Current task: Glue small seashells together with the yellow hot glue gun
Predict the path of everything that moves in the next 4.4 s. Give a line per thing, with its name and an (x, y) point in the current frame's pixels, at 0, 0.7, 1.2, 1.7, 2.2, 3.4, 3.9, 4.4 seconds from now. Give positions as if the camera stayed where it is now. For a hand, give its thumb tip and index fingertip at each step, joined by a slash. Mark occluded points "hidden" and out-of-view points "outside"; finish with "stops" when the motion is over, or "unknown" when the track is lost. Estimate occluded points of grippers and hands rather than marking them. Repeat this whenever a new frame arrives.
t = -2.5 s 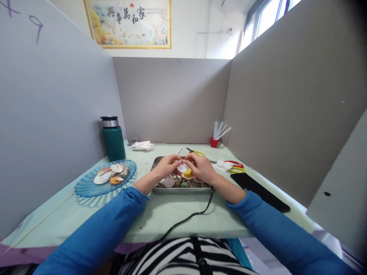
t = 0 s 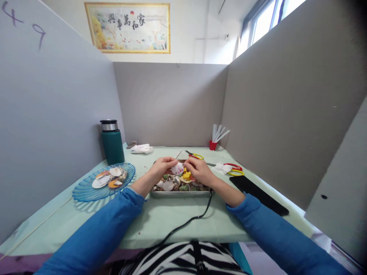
white pink-speckled shell: (178, 168) (178, 165) (180, 168) (180, 168) (180, 166) hidden (118, 172) (118, 172)
yellow hot glue gun: (187, 175) (187, 175) (187, 175) (187, 175) (187, 175) (188, 172) (191, 170) (199, 146)
left hand: (180, 161)/(178, 165) (177, 161)/(175, 160) (180, 164)/(178, 163) (181, 164)/(179, 166) (178, 164)/(179, 166) (167, 160)/(169, 160) (168, 173)/(174, 172) (167, 186)/(173, 180)
right hand: (185, 164)/(186, 169) (188, 160)/(186, 163) (186, 163)/(187, 166) (186, 161)/(187, 165) (183, 165)/(184, 167) (189, 166)/(190, 168) (193, 178)/(195, 169) (199, 150)/(197, 147)

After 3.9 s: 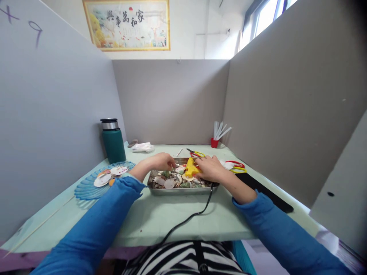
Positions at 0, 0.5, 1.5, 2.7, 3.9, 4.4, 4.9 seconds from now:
yellow hot glue gun: (192, 168) (199, 144) (194, 148) (195, 150) (198, 147) (191, 163) (188, 167)
small pale shell: hidden hidden hidden (186, 162) (182, 159) (173, 156) (173, 157)
left hand: (169, 171)/(175, 170) (168, 184)/(174, 179) (173, 172)/(176, 171) (186, 165)/(185, 164) (183, 160)/(181, 161) (173, 158)/(171, 157) (173, 159)/(171, 158)
right hand: (194, 176)/(197, 167) (200, 148)/(198, 145) (195, 154)/(194, 154) (188, 162)/(188, 156) (192, 156)/(192, 155) (194, 169)/(188, 166) (195, 172)/(189, 168)

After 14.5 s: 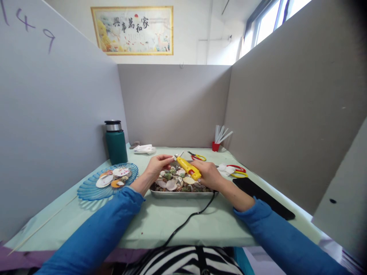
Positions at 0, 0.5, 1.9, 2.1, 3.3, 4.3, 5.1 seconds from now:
yellow hot glue gun: (190, 169) (189, 170) (189, 170) (190, 167) (191, 170) (190, 178) (190, 178)
small pale shell: (175, 157) (175, 158) (174, 158) (175, 158) (173, 157) (186, 163) (188, 164)
left hand: (175, 159)/(173, 158) (176, 159)/(173, 159) (175, 159)/(173, 159) (175, 159)/(173, 159) (173, 158)/(171, 158) (185, 167)/(183, 166) (169, 175)/(173, 174)
right hand: (195, 174)/(189, 168) (195, 175)/(188, 169) (194, 174)/(188, 169) (195, 173)/(190, 168) (197, 176)/(194, 171) (187, 163)/(187, 164) (190, 163)/(191, 165)

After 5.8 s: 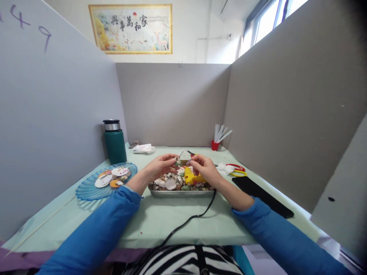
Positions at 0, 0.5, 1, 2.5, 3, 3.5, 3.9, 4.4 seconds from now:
small green shell: (178, 162) (179, 168) (182, 170) stops
left hand: (177, 161)/(180, 158) (180, 165)/(182, 162) (181, 167)/(185, 163) (182, 165)/(185, 166) (183, 168)/(184, 167) (185, 171)/(184, 168) (185, 169)/(183, 167) (184, 166)/(186, 165)
right hand: (190, 162)/(192, 164) (189, 168)/(189, 169) (188, 170)/(188, 172) (184, 172)/(183, 165) (185, 171)/(185, 167) (185, 172)/(184, 168) (185, 171)/(184, 167) (188, 165)/(186, 161)

